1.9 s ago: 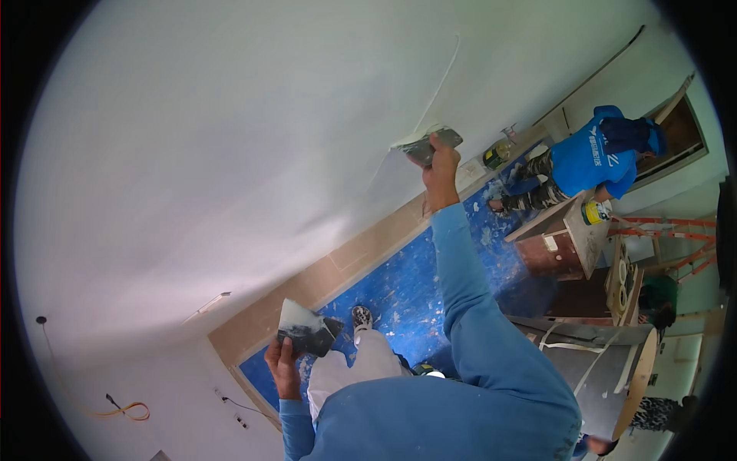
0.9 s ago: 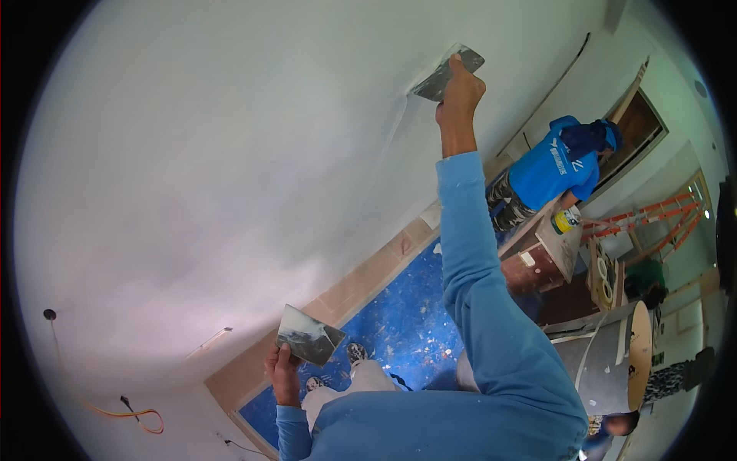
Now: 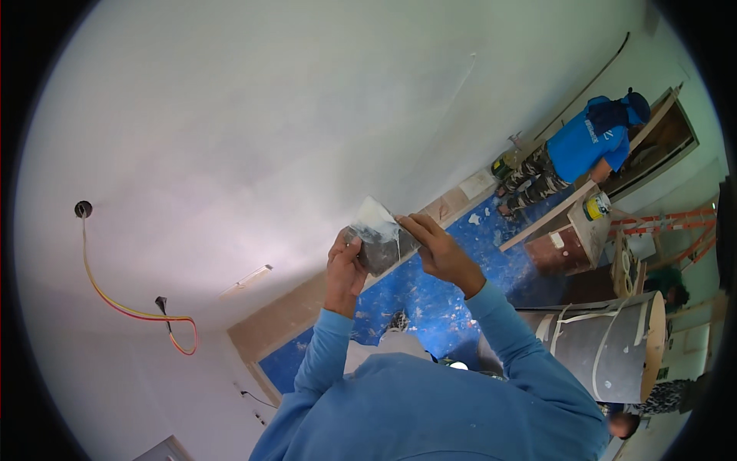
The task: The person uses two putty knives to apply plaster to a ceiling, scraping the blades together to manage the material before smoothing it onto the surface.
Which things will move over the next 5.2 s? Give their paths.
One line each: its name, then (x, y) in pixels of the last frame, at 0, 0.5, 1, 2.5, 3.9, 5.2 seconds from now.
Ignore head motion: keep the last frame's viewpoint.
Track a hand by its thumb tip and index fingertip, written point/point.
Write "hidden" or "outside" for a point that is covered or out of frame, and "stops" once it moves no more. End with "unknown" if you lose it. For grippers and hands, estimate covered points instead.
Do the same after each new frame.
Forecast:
metal plastering blade: (405, 227) (436, 224) (398, 232) (390, 217) (469, 108) (381, 247)
metal blade with plaster mound: (379, 235) (359, 227) (344, 268) (341, 316) (352, 291) (346, 263)
left hand: (357, 238)/(361, 225) (345, 237)/(347, 225) (327, 277)/(330, 268) (327, 320)/(328, 319) (330, 296)/(335, 292) (325, 275)/(328, 262)
right hand: (419, 242)/(400, 218) (445, 225)/(438, 214) (414, 229)/(400, 217) (390, 217)/(389, 216) (470, 99)/(471, 96) (386, 259)/(368, 235)

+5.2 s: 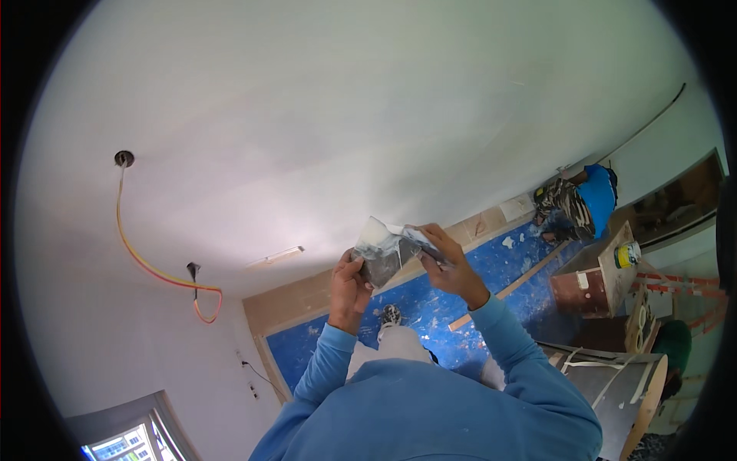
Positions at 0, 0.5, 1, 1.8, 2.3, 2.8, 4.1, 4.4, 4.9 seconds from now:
metal plastering blade: (421, 241) (432, 236) (382, 254) (427, 231) (388, 228) (419, 224) (520, 140) (550, 99) (486, 123)
metal blade with plaster mound: (382, 250) (335, 246) (351, 253) (333, 323) (348, 328) (352, 332) (363, 304) (370, 297) (379, 272)
left hand: (360, 256)/(365, 245) (312, 255)/(319, 244) (326, 278)/(344, 255) (314, 324)/(320, 324) (330, 329)/(334, 330) (335, 333)/(339, 334) (341, 307)/(345, 307) (346, 298)/(352, 297) (356, 279)/(360, 268)
right hand: (423, 253)/(412, 226) (429, 243)/(425, 230) (388, 253)/(382, 240) (421, 232)/(418, 232) (387, 227)/(389, 224) (419, 225)/(419, 222) (521, 129)/(522, 129) (549, 86)/(550, 92) (484, 130)/(479, 134)

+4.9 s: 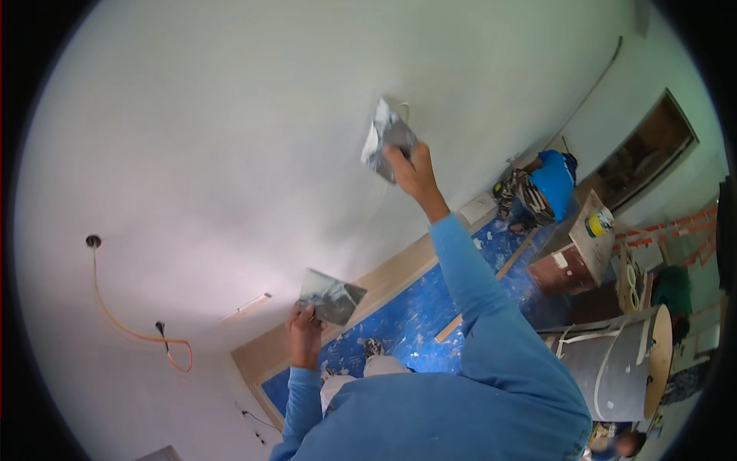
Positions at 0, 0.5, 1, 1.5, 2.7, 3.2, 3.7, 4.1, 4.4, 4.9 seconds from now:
metal plastering blade: (388, 141) (340, 286) (337, 284) (350, 269) (364, 259) (383, 230) (414, 181) (433, 132) (430, 98) (349, 200)
metal blade with plaster mound: (330, 297) (327, 304) (303, 294) (287, 340) (303, 374) (306, 359) (307, 343) (314, 331) stops
left hand: (310, 307)/(312, 296) (305, 310)/(305, 297) (298, 312)/(291, 296) (275, 348)/(273, 343) (289, 380)/(292, 377) (290, 367)/(295, 366) (291, 350)/(295, 345) (297, 339)/(302, 334) (294, 338)/(299, 332) (291, 336)/(296, 327)
right hand: (385, 148)/(385, 152) (360, 302)/(334, 281) (344, 286)/(333, 275) (350, 276)/(348, 268) (363, 258)/(364, 255) (380, 229)/(386, 221) (413, 172)/(418, 167) (430, 118)/(434, 118) (429, 82)/(433, 96) (345, 204)/(344, 202)

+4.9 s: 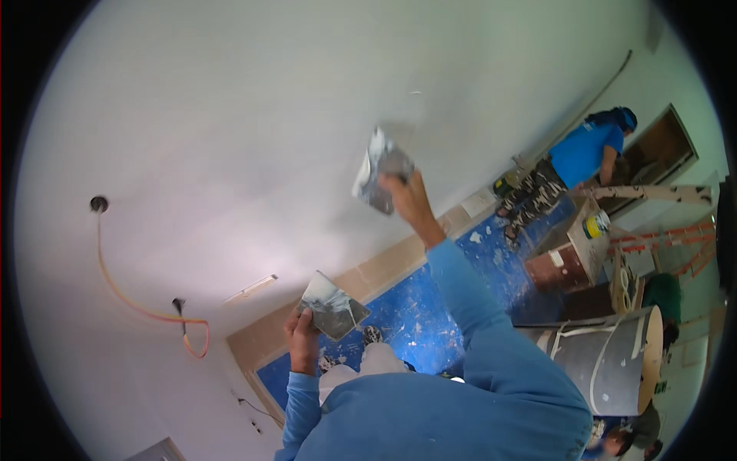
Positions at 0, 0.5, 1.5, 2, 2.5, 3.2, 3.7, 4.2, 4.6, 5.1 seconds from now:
metal plastering blade: (382, 171) (332, 299) (372, 253) (353, 241) (366, 250) (380, 223) (408, 176) (435, 118) (439, 71) (348, 267)
metal blade with plaster mound: (332, 305) (317, 314) (289, 334) (312, 363) (317, 354) (325, 342) (324, 340) (324, 329) (325, 323) (325, 292)
left hand: (307, 312)/(313, 303) (294, 320)/(295, 306) (275, 342)/(276, 341) (294, 369)/(299, 368) (300, 363)/(304, 362) (306, 349)/(313, 350) (303, 346)/(310, 348) (302, 333)/(308, 339) (304, 330)/(308, 327) (307, 303)/(310, 292)
right hand: (379, 174)/(376, 173) (353, 310)/(324, 292) (374, 252)/(368, 251) (346, 245)/(350, 241) (368, 248)/(368, 249) (380, 220)/(384, 212) (412, 165)/(415, 161) (441, 99)/(441, 103) (432, 54)/(436, 66) (357, 267)/(336, 254)

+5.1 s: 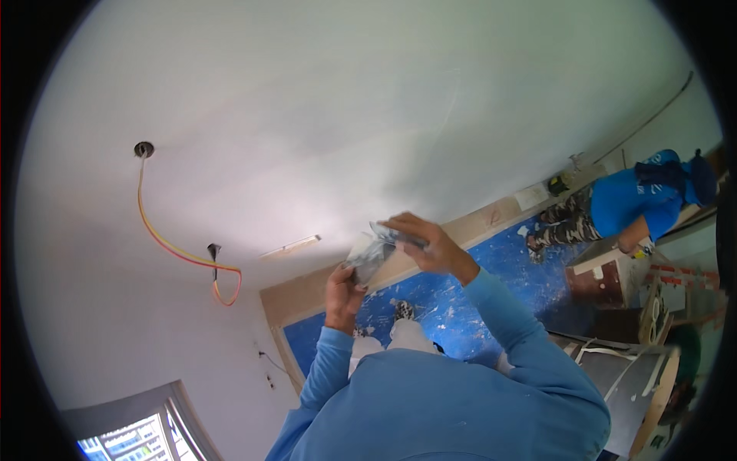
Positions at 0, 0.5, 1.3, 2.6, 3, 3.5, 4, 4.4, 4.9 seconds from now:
metal plastering blade: (395, 235) (391, 244) (391, 233) (404, 267) (394, 226) (378, 237) (400, 222) (415, 202) (452, 154)
metal blade with plaster mound: (367, 258) (368, 252) (341, 275) (325, 278) (302, 365) (315, 348) (323, 357) (327, 340) (329, 323)
left hand: (347, 265)/(352, 255) (349, 256)/(351, 246) (329, 280)/(328, 267) (308, 290)/(310, 282) (296, 372)/(296, 373) (308, 356)/(308, 356) (314, 365)/(315, 365) (317, 349)/(317, 349) (320, 331)/(320, 330)
right hand: (404, 238)/(385, 220) (406, 259)/(383, 232) (403, 231)/(396, 222) (409, 268)/(408, 260) (392, 230)/(393, 226) (375, 238)/(374, 240) (401, 218)/(402, 214) (415, 198)/(420, 193) (455, 144)/(459, 141)

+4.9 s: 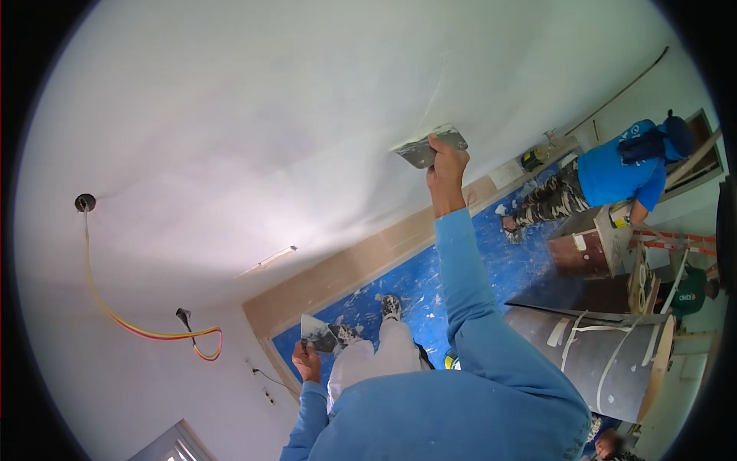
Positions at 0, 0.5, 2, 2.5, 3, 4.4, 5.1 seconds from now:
metal plastering blade: (428, 146) (464, 81) (375, 242) (358, 226) (378, 185) (418, 254) (484, 335)
metal blade with plaster mound: (318, 334) (326, 320) (305, 307) (300, 350) (319, 316) (318, 301) (422, 334)
left hand: (310, 344)/(310, 343) (312, 328)/(311, 321) (281, 315)/(279, 298) (280, 354)/(279, 345) (297, 321)/(297, 314) (292, 303)/(297, 286) (415, 332)/(430, 324)
right hand: (431, 135)/(435, 131) (470, 57)/(478, 65) (373, 238)/(370, 237) (359, 223)/(359, 222) (376, 181)/(384, 172) (431, 248)/(434, 236) (487, 341)/(490, 326)

